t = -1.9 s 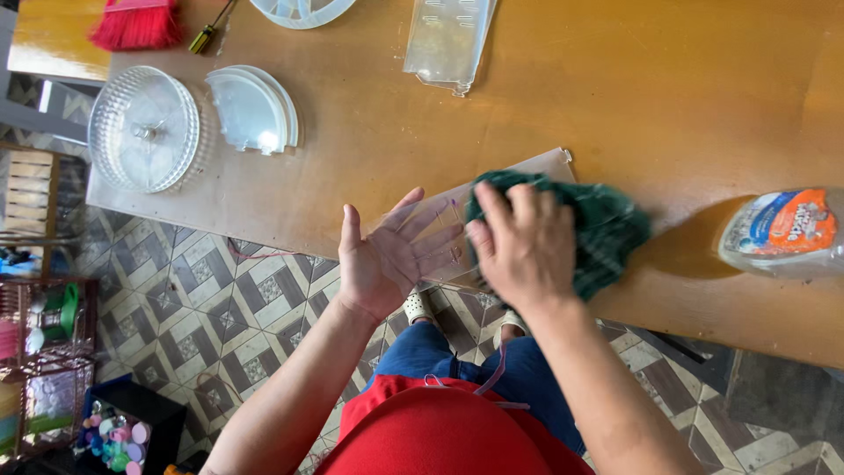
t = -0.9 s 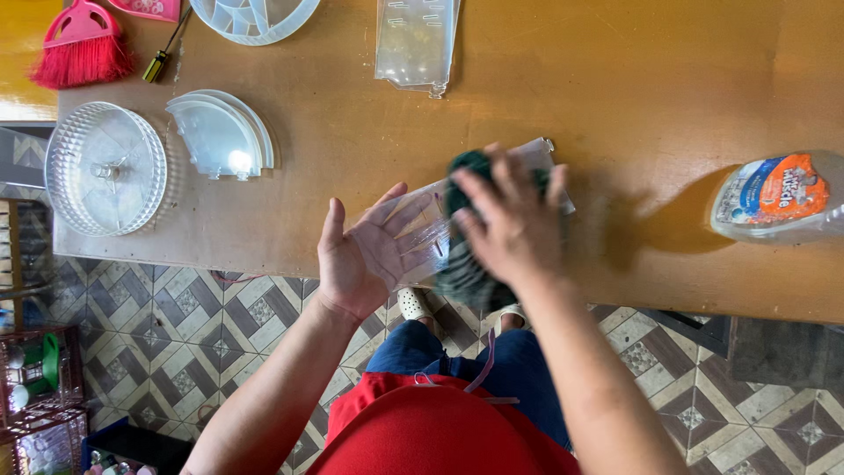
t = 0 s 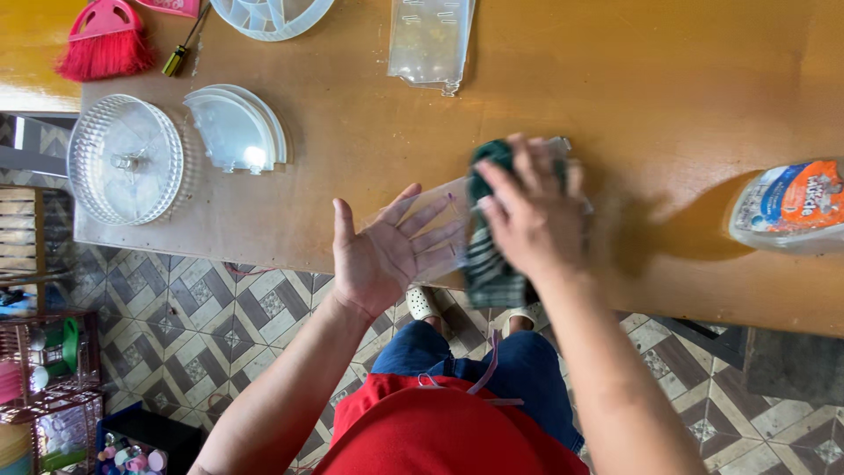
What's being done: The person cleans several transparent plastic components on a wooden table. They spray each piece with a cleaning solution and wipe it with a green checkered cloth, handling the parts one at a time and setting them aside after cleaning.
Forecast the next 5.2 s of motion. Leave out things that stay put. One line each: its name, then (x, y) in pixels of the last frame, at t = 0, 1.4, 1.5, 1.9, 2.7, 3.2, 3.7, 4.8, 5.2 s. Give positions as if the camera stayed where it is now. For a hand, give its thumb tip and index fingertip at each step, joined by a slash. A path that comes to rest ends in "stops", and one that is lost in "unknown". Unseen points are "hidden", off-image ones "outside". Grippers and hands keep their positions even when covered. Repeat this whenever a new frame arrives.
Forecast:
clear slotted rectangular plastic panel: (472, 211) (476, 209) (480, 210) (482, 201) (483, 207) (482, 207) (497, 187) (491, 186) (503, 118)
green checkered cloth: (514, 224) (503, 223) (553, 200) (477, 224) (504, 226) (520, 222) (512, 207) (492, 204) (549, 180)
left hand: (331, 195)/(425, 184) (327, 186)/(435, 181) (336, 191)/(436, 183) (329, 184)/(434, 179) (349, 191)/(443, 191) (414, 233)/(438, 197) (421, 247)/(437, 230) (427, 242)/(438, 237) (413, 218)/(411, 174)
right hand: (479, 199)/(478, 164) (472, 201)/(470, 165) (517, 166)/(529, 129) (452, 215)/(451, 174) (463, 210)/(473, 171) (498, 204)/(507, 166) (427, 219)/(417, 194) (447, 210)/(427, 194) (589, 160)/(562, 139)

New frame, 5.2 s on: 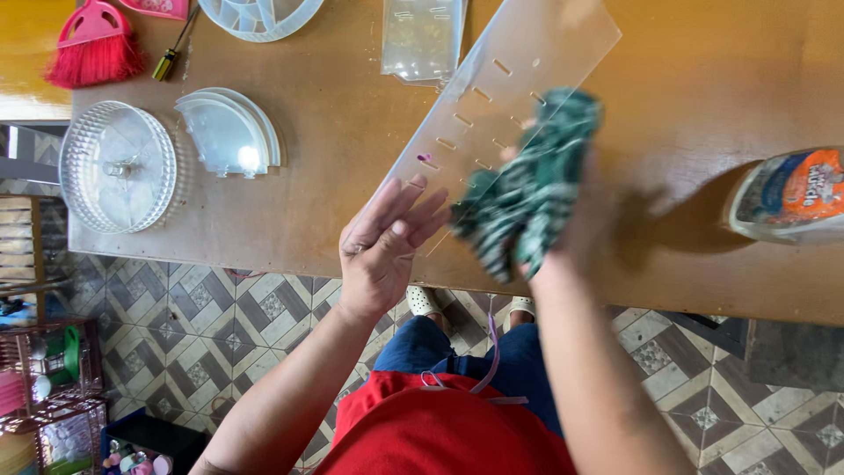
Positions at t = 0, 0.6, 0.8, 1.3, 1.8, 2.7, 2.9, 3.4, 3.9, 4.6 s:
clear slotted rectangular plastic panel: (485, 121) (490, 115) (475, 153) (508, 176) (537, 178) (531, 153) (556, 143) (552, 145) (548, 157) (536, 186)
green checkered cloth: (534, 185) (441, 239) (557, 153) (598, 178) (587, 242) (779, 255) stops
spray bottle with orange and blue label: (798, 194) (798, 194) (798, 194) (798, 194) (798, 194) outside (832, 265) (589, 304) (749, 284) outside
left hand: (398, 227)/(394, 181) (408, 226)/(403, 181) (397, 249)/(398, 203) (410, 261)/(428, 244) (373, 192)/(421, 158) (397, 165)/(446, 145) (424, 148)/(457, 125) (417, 142)/(457, 118) (407, 159)/(446, 135) (401, 212)/(440, 182)
right hand: (575, 160)/(547, 140) (492, 199)/(470, 177) (619, 120)/(568, 104) (677, 124)/(615, 97) (594, 186)/(590, 173) outside (777, 256)/(837, 197) (582, 304)/(585, 270) (729, 273)/(739, 246) outside

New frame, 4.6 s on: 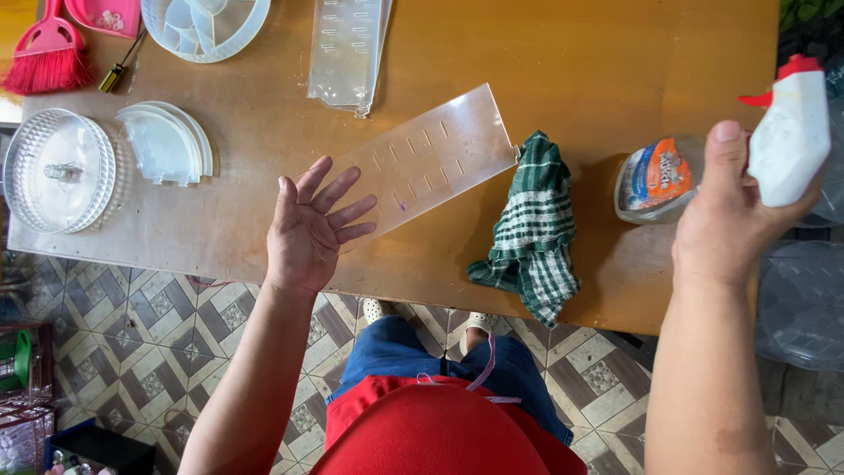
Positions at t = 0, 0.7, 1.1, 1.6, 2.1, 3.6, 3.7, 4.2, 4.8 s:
clear slotted rectangular plastic panel: (415, 166) (343, 168) (321, 184) (336, 182) (333, 181) (382, 142) (382, 146) (384, 153) (378, 142)
green checkered cloth: (533, 231) (469, 190) (387, 184) (404, 168) (423, 168) (375, 145) (397, 129) (439, 139) (387, 158)
spray bottle with orange and blue label: (705, 165) (545, 100) stops
left hand: (282, 180)/(330, 161) (209, 142)/(284, 141) (210, 148)/(292, 154) (203, 171)/(290, 167) (197, 169)/(290, 164) (326, 197)/(336, 194) (318, 198)/(327, 180) (319, 197)/(326, 179) (306, 196)/(316, 179)
right hand: (716, 134)/(776, 101) (480, 183)/(490, 174) (346, 187)/(342, 156) (359, 160)/(366, 124) (359, 155)/(368, 118) (322, 153)/(285, 127) (367, 113)/(350, 81) (445, 109)/(418, 89) (333, 146)/(314, 136)

